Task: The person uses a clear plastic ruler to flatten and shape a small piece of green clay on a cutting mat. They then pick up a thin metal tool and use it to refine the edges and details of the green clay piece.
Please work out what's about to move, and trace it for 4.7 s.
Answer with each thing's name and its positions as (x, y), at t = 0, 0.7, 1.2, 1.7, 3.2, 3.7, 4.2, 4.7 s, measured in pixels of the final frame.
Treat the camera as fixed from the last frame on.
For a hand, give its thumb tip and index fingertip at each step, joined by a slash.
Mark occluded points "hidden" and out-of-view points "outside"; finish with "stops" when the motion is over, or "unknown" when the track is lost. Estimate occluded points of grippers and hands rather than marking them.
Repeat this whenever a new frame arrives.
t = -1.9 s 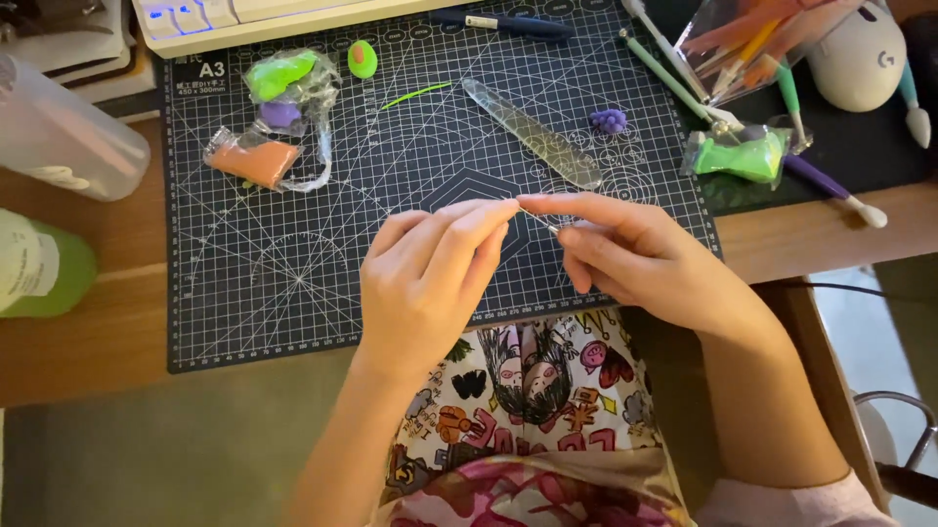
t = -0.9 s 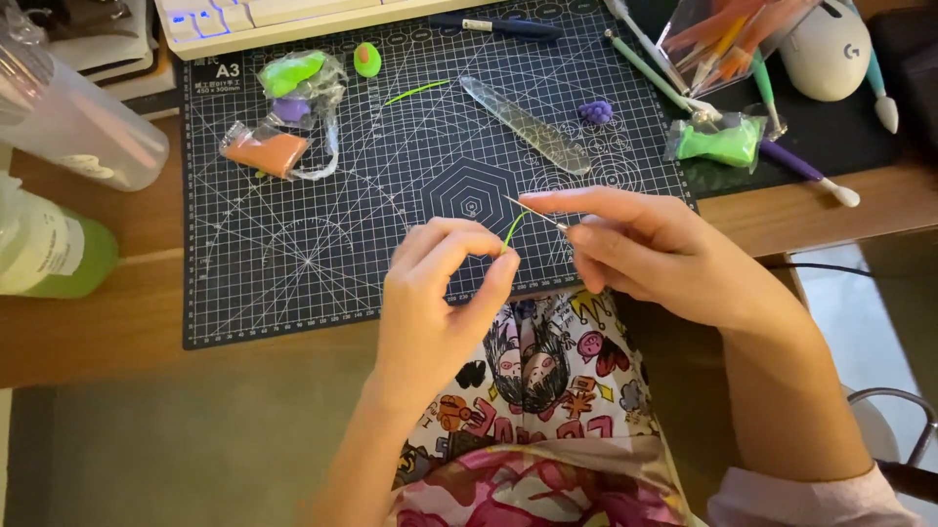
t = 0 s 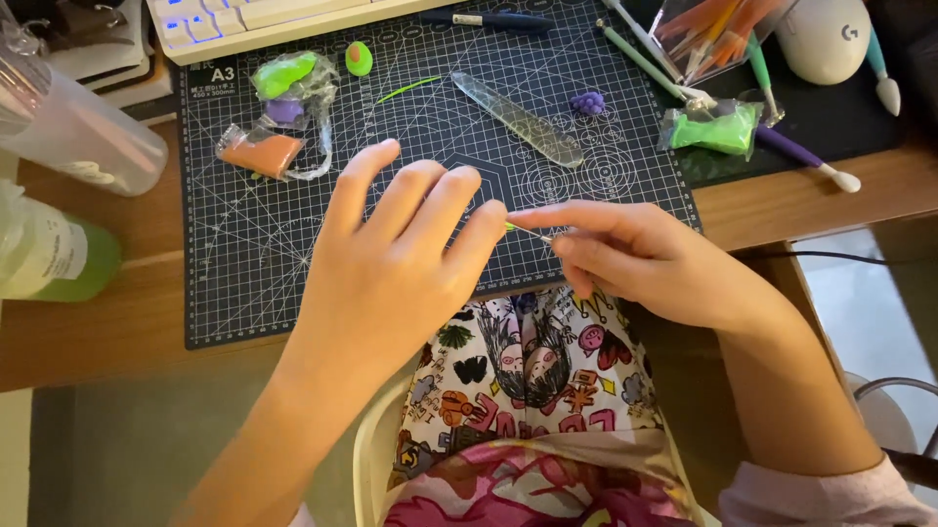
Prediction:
thin metal needle tool: (550, 240) (542, 273) (559, 311) (570, 288) (571, 243) (569, 243) (563, 252) (560, 282)
thin green clay strip: (510, 225) (511, 254) (524, 293) (535, 269) (534, 237) (538, 242) (532, 238) (528, 270)
left hand: (485, 197)/(483, 215) (468, 227)/(484, 240) (508, 283)/(506, 274) (515, 267)/(515, 256) (497, 241)/(503, 257) (501, 243)/(506, 263) (497, 231)/(497, 253) (495, 240)/(499, 257)
right hand: (564, 245)/(511, 221) (564, 279)/(507, 267) (581, 317)/(523, 307) (591, 291)/(536, 273) (587, 249)/(540, 229) (584, 247)/(535, 229) (576, 265)/(534, 240) (575, 292)/(527, 274)

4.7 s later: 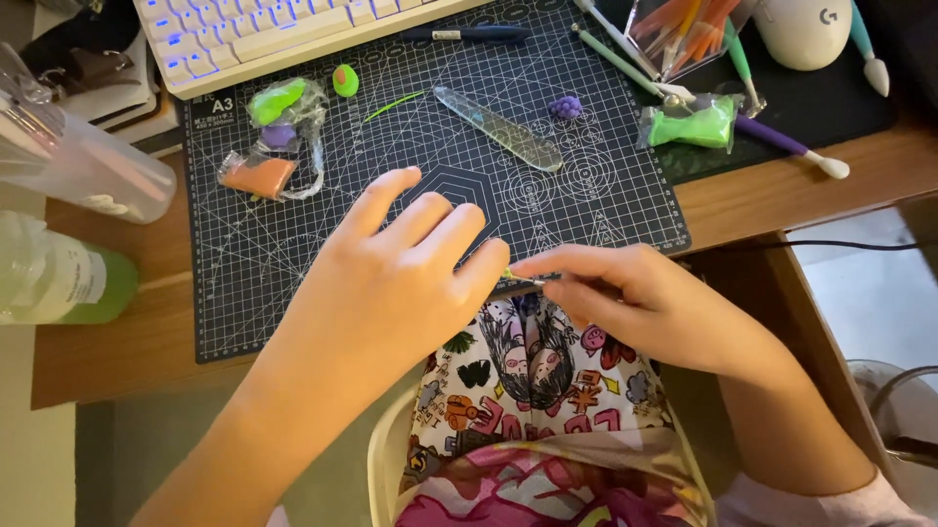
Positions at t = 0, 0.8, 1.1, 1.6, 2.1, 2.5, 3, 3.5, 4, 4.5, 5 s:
thin metal needle tool: (541, 283) (572, 330) (578, 309) (583, 282) (578, 277) (572, 275) (562, 285) (555, 302) (550, 319) (557, 359) (578, 336)
thin green clay strip: (507, 272) (536, 312) (543, 295) (537, 281) (537, 279) (534, 279) (522, 283) (516, 294) (515, 322) (515, 350) (529, 333)
left hand: (470, 245)/(475, 262) (498, 301)/(523, 298) (519, 313)/(523, 293) (519, 307)/(517, 295) (523, 303)/(517, 298) (523, 302)/(515, 299) (509, 288)/(494, 302) (509, 285)/(477, 302) (505, 297)/(471, 316) (492, 331)/(489, 348) (496, 328)/(491, 345)
right hand: (555, 292)/(510, 277) (592, 337)/(541, 327) (600, 315)/(549, 304) (602, 289)/(548, 277) (597, 285)/(546, 270) (588, 285)/(539, 268) (574, 298)/(526, 277) (568, 314)/(520, 299) (565, 331)/(516, 322) (572, 369)/(522, 363) (596, 348)/(537, 332)

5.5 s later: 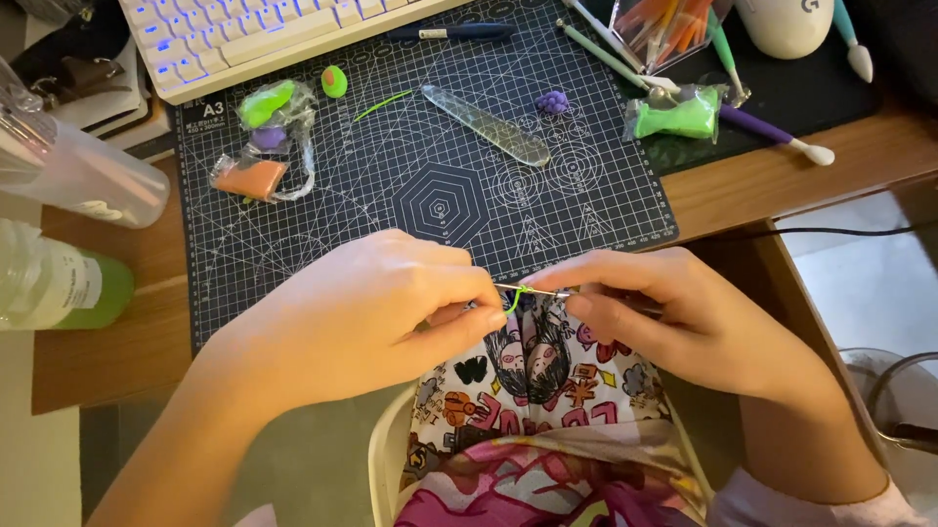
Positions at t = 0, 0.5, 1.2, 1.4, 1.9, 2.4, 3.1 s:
thin metal needle tool: (563, 294) (560, 289) (540, 305) (537, 311) (538, 317) (534, 331) (559, 315)
left hand: (493, 321)/(488, 334) (493, 314)/(476, 337) (489, 316)/(447, 338) (491, 311)/(446, 336) (499, 309)/(460, 335) (495, 307)/(454, 338) (503, 306)/(489, 347)
right hand: (577, 305)/(526, 291) (575, 301)/(521, 284) (554, 318)/(508, 306) (553, 324)/(505, 314) (548, 329)/(505, 326) (546, 342)/(503, 339) (575, 322)/(521, 315)

